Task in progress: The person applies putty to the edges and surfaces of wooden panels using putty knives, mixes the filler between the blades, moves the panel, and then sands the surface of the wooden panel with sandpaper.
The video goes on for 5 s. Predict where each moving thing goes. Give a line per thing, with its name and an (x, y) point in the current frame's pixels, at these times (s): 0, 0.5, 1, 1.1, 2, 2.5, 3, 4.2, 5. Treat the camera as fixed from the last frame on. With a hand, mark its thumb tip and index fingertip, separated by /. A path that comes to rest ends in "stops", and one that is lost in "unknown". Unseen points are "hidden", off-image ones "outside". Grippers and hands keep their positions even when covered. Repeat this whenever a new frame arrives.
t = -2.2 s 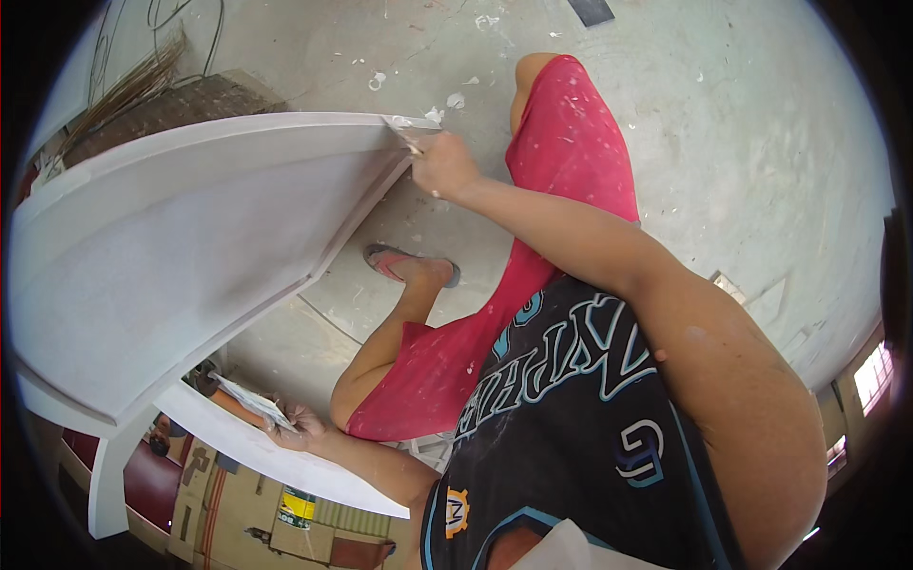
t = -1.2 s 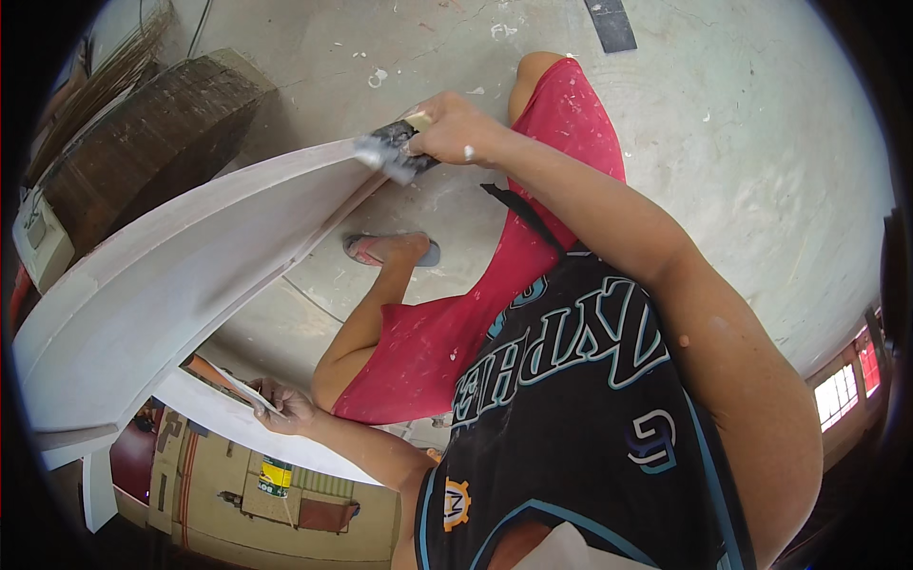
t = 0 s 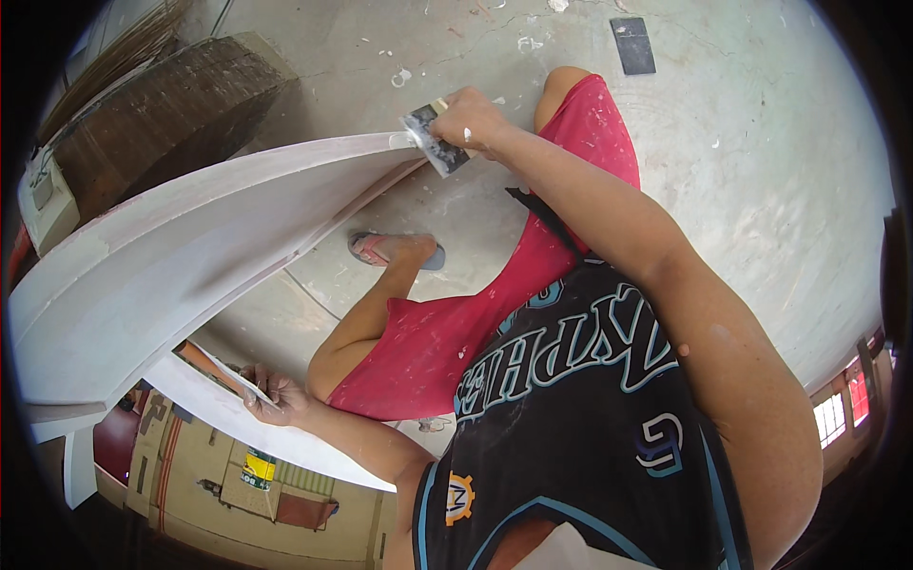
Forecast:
small putty knife with cream handle: (437, 138) (377, 138) (347, 149) (340, 196) (202, 187) (373, 273) hidden (307, 161) (237, 155)
wide putty-smeared metal scraper: (233, 373) (232, 369) (234, 369) (235, 368) (254, 357) (278, 366) (275, 387) (286, 370) (298, 365)
left hand: (249, 396)/(245, 382) (244, 387)/(242, 368) (245, 387)/(244, 368) (246, 387)/(244, 367) (273, 389)/(248, 349) (310, 418)/(246, 343) (303, 430)/(253, 380) (310, 418)/(269, 366) (318, 408)/(277, 357)
right hand: (443, 128)/(440, 126) (371, 129)/(381, 114) (373, 174)/(348, 151) (373, 202)/(349, 180) (218, 173)/(228, 138) (476, 276)/(387, 317) unknown

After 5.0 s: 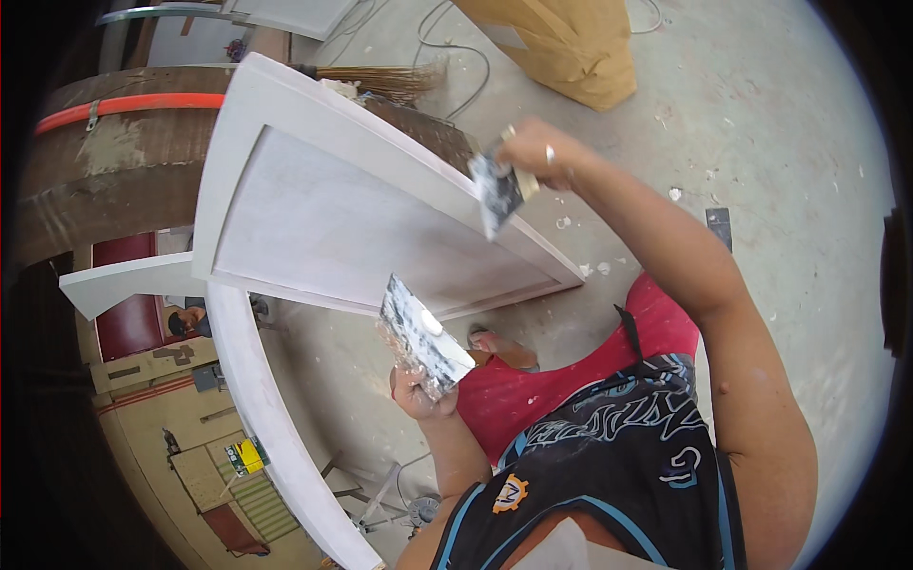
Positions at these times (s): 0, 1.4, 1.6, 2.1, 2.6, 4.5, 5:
small putty knife with cream handle: (499, 187) (411, 379) (376, 391) (384, 342) (321, 392) hidden (289, 353)
wide putty-smeared metal scraper: (424, 338) (352, 380) (339, 390) (316, 370) (288, 376) hidden (313, 350)
left hand: (416, 373)/(411, 326) (366, 400)/(333, 378) (356, 414)/(334, 393) (327, 389)/(309, 366) (295, 390)/(278, 377) unknown
right hand: (494, 158)/(492, 158) (451, 374)/(411, 388) (395, 389)/(367, 404) (391, 341)/(373, 338) (335, 396)/(317, 397) unknown

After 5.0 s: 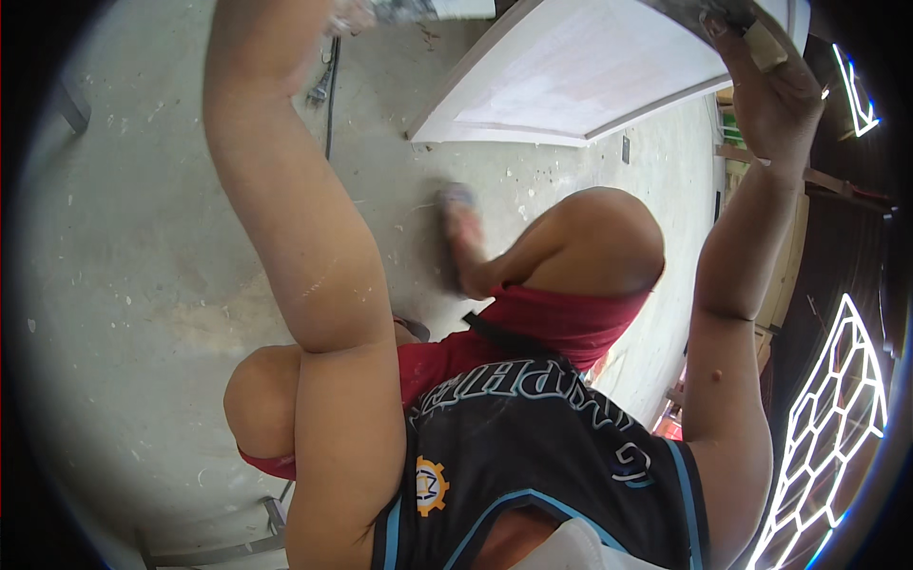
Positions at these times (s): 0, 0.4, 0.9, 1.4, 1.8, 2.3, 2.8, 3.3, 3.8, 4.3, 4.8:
small putty knife with cream handle: (720, 20) outside hidden outside (498, 98) (439, 164) (447, 130) (476, 144) (453, 133) (477, 143) (464, 133)
wide putty-smeared metal scraper: (407, 9) (296, 18) hidden hidden hidden hidden hidden outside outside outside outside
left hand: outside (244, 19)/outside unknown
right hand: (722, 38)/outside outside outside (635, 14)/outside (649, 148)/(645, 138) (448, 168)/(446, 170) (459, 130)/(454, 137) (483, 152)/(479, 150) (464, 140)/(458, 144) (485, 149)/(493, 138) (449, 152)/(453, 140)

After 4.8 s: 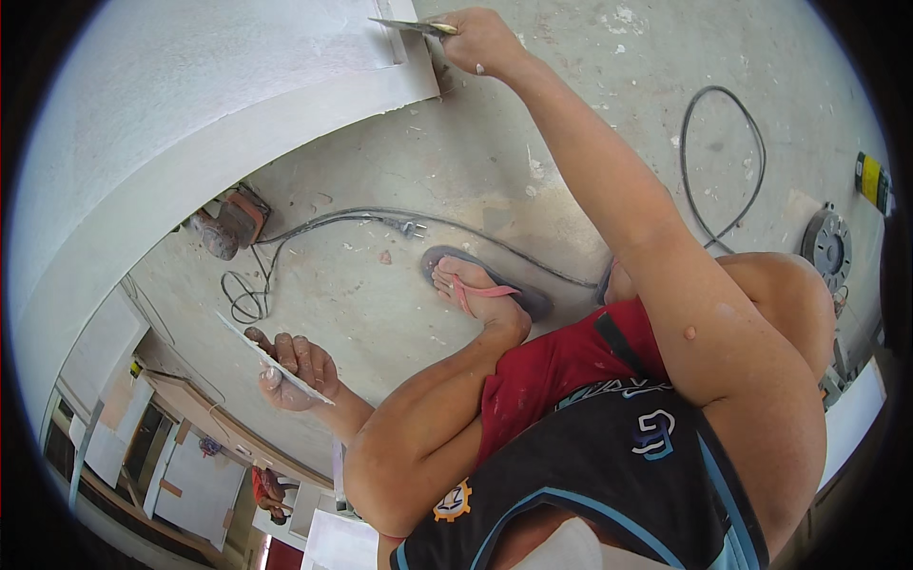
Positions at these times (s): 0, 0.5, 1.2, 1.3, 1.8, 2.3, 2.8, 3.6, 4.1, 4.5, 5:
small putty knife with cream handle: (415, 27) (428, 88) (446, 92) (470, 83) (423, 86) (326, 102) (295, 334) (262, 388) (340, 102) (394, 98) (311, 92)
wide putty-smeared metal scraper: (274, 361) (276, 337) (276, 337) (277, 332) (273, 340) (271, 291) (246, 270) (191, 401) (206, 437) (207, 401) (211, 390)
left hand: (274, 374)/(257, 328) (274, 355)/(260, 302) (274, 356)/(255, 299) (274, 353)/(256, 296) (277, 362)/(259, 315) (267, 332)/(248, 279) (273, 328)/(266, 283) (241, 451)/(165, 400) (229, 484)/(192, 450) (221, 438)/(193, 404) (223, 429)/(197, 394)
right hand: (453, 42)/(430, 36) (468, 96)/(434, 84) (465, 117)/(458, 104) (475, 92)/(475, 86) (435, 86)/(435, 94) (322, 103)/(340, 91) (346, 335)/(289, 350) (354, 351)/(281, 396) (366, 137)/(333, 102) (386, 108)/(390, 90) (285, 76)/(316, 62)

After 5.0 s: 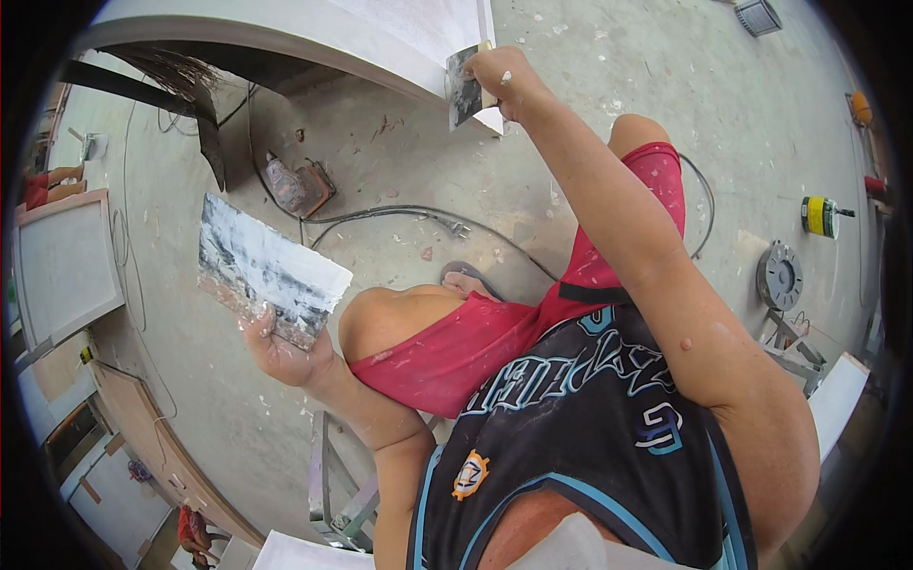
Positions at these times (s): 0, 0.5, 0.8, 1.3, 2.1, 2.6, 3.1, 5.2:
small putty knife with cream handle: (468, 85) (434, 37) (381, 1) outside hidden hidden (103, 123) (163, 24)
wide putty-smeared metal scraper: (270, 271) (273, 270) (273, 266) (280, 255) (277, 256) (269, 267) (168, 357) (221, 285)
left hand: (265, 312)/(240, 280) (269, 314)/(244, 282) (272, 313)/(251, 279) (278, 305)/(259, 267) (278, 305)/(256, 266) (270, 308)/(244, 262) (197, 403)/(155, 347) (226, 338)/(206, 296)
right hand: (466, 68)/(472, 72) (422, 11)/(427, 15) outside unknown

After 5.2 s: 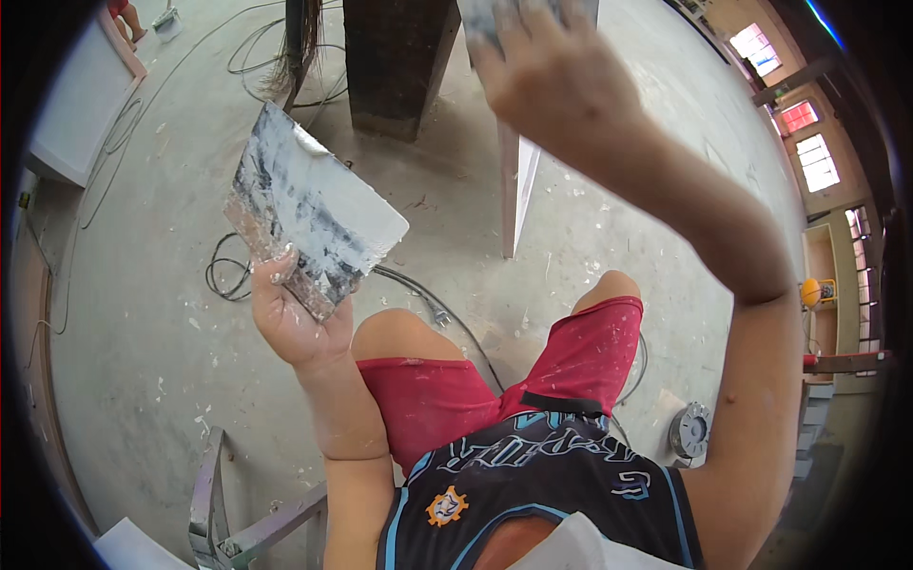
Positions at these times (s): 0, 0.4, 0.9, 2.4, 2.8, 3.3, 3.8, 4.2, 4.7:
small putty knife with cream handle: (525, 26) outside outside (533, 146) (519, 189) (486, 246) (431, 236) (478, 301) (424, 266)
wide putty-smeared metal scraper: (312, 211) (298, 208) (299, 202) (299, 247) (305, 257) (384, 216) (330, 216) (312, 230) (384, 252)
left hand: (281, 259)/(277, 211) (272, 264)/(268, 219) (272, 253)/(271, 226) (247, 283)/(257, 244) (245, 304)/(255, 253) (353, 245)/(352, 229) (335, 246)/(317, 206) (291, 259)/(273, 237) (362, 259)/(362, 239)
right hand: (520, 54)/(516, 28) (559, 48)/(525, 7) outside (527, 181)/(503, 145) (505, 217)/(496, 189) (482, 249)/(458, 228) (491, 250)/(450, 244) (484, 306)/(485, 303) (447, 303)/(448, 273)

